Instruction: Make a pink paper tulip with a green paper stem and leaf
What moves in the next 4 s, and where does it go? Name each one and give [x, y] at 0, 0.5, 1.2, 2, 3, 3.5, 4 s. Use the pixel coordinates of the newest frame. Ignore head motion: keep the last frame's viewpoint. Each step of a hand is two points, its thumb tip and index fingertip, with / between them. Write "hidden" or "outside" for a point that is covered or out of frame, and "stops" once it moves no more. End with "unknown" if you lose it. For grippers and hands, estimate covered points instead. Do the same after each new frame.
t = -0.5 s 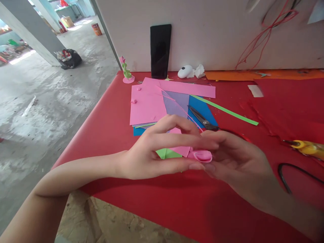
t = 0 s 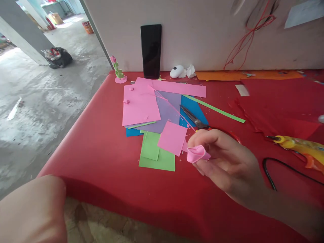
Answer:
folded pink paper tulip bud: [197, 154] [195, 152] [188, 153] [188, 161] [188, 164] [187, 148] [188, 153]
right hand: [190, 157]/[200, 159] [187, 153]/[196, 155] [183, 148]/[187, 162] [187, 158]/[197, 176] [176, 172]/[211, 182] [189, 147]/[183, 142] [188, 158]/[181, 150]

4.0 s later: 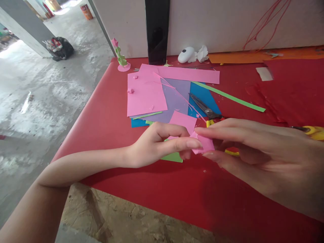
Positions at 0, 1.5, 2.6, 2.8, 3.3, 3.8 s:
left hand: [209, 140]/[186, 160] [199, 146]/[194, 152] [204, 141]/[189, 148] [203, 138]/[181, 147] [199, 142]/[181, 148] [202, 151]/[186, 163]
right hand: [202, 149]/[194, 139] [199, 146]/[208, 160] [205, 146]/[195, 133] [201, 143]/[191, 133] [204, 138]/[202, 145] [202, 146]/[203, 160]

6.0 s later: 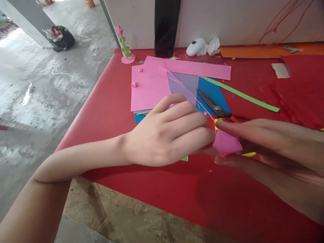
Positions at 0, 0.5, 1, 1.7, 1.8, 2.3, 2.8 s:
folded pink paper tulip bud: [226, 144] [231, 150] [231, 157] [221, 164] [218, 163] [237, 146] [224, 148]
left hand: [219, 150]/[201, 141] [216, 139]/[203, 146] [219, 149]/[200, 150] [211, 156]/[187, 161] [211, 155]/[184, 160] [225, 162]/[196, 149] [225, 159]/[200, 148]
right hand: [228, 154]/[211, 130] [229, 163]/[217, 126] [225, 162]/[226, 127] [221, 167]/[215, 146] [221, 167]/[214, 146] [236, 156]/[231, 126] [233, 150]/[220, 130]

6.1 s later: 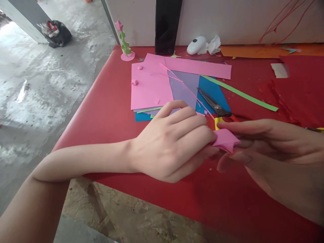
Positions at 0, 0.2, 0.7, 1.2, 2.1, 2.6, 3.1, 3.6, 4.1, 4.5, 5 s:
folded pink paper tulip bud: [225, 140] [221, 141] [222, 153] [224, 147] [229, 160] [225, 149] [221, 158] [239, 155] [232, 169] [225, 178] [225, 186]
left hand: [222, 152]/[203, 149] [222, 151]/[201, 147] [216, 151]/[200, 157] [220, 155]/[196, 153] [212, 150]/[201, 157] [215, 148]/[194, 152] [209, 150]/[194, 157] [223, 162]/[200, 150] [223, 173]/[205, 158] [212, 172]/[196, 172] [211, 176]/[187, 176]
right hand: [224, 150]/[223, 125] [224, 148]/[219, 130] [217, 162]/[223, 142] [219, 161]/[221, 128] [229, 164]/[199, 145] unknown

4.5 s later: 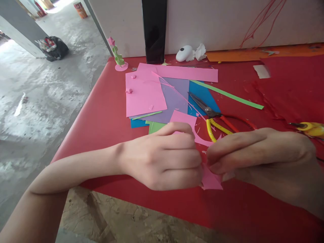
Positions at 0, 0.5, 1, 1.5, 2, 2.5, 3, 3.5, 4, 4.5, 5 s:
folded pink paper tulip bud: [211, 178] [213, 185] [214, 159] [218, 169] [217, 168] [214, 171] [218, 147] [215, 146] [220, 152] [210, 147] [209, 150]
left hand: [199, 172]/[188, 174] [200, 177]/[181, 178] [201, 162]/[185, 165] [214, 174]/[194, 159] [200, 157]/[196, 157] [200, 167]/[196, 168] [207, 152]/[195, 145] [206, 151]/[193, 146] [209, 156]/[199, 148] [204, 150]/[192, 148] [198, 148]/[188, 151]
right hand: [214, 167]/[213, 183] [210, 174]/[215, 192] [234, 162]/[229, 151] [225, 165]/[226, 161] [225, 169]/[226, 160] [220, 166]/[218, 164] [227, 144]/[233, 139] [221, 150]/[221, 136] [232, 149]/[223, 138] [214, 142]/[212, 142] [210, 146]/[211, 146]

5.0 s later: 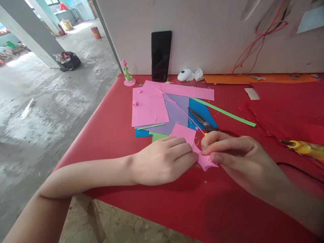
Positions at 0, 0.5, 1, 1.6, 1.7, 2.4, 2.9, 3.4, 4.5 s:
folded pink paper tulip bud: [206, 161] [202, 166] [220, 157] [205, 156] [204, 153] [208, 157] [205, 159] [199, 158] [194, 158]
left hand: [197, 159]/[188, 161] [190, 160]/[183, 172] [207, 166]/[201, 156] [205, 164]/[190, 167] [205, 162]/[188, 162] [205, 153]/[200, 173] [206, 161]/[195, 173] [197, 155]/[188, 169] [195, 159]/[189, 170]
right hand: [207, 157]/[207, 157] [201, 161]/[203, 166] [226, 152]/[223, 149] [208, 161]/[205, 151] [207, 161]/[202, 149] [216, 159]/[210, 158] [215, 162]/[208, 163] [210, 162]/[203, 165] [202, 158]/[202, 169]

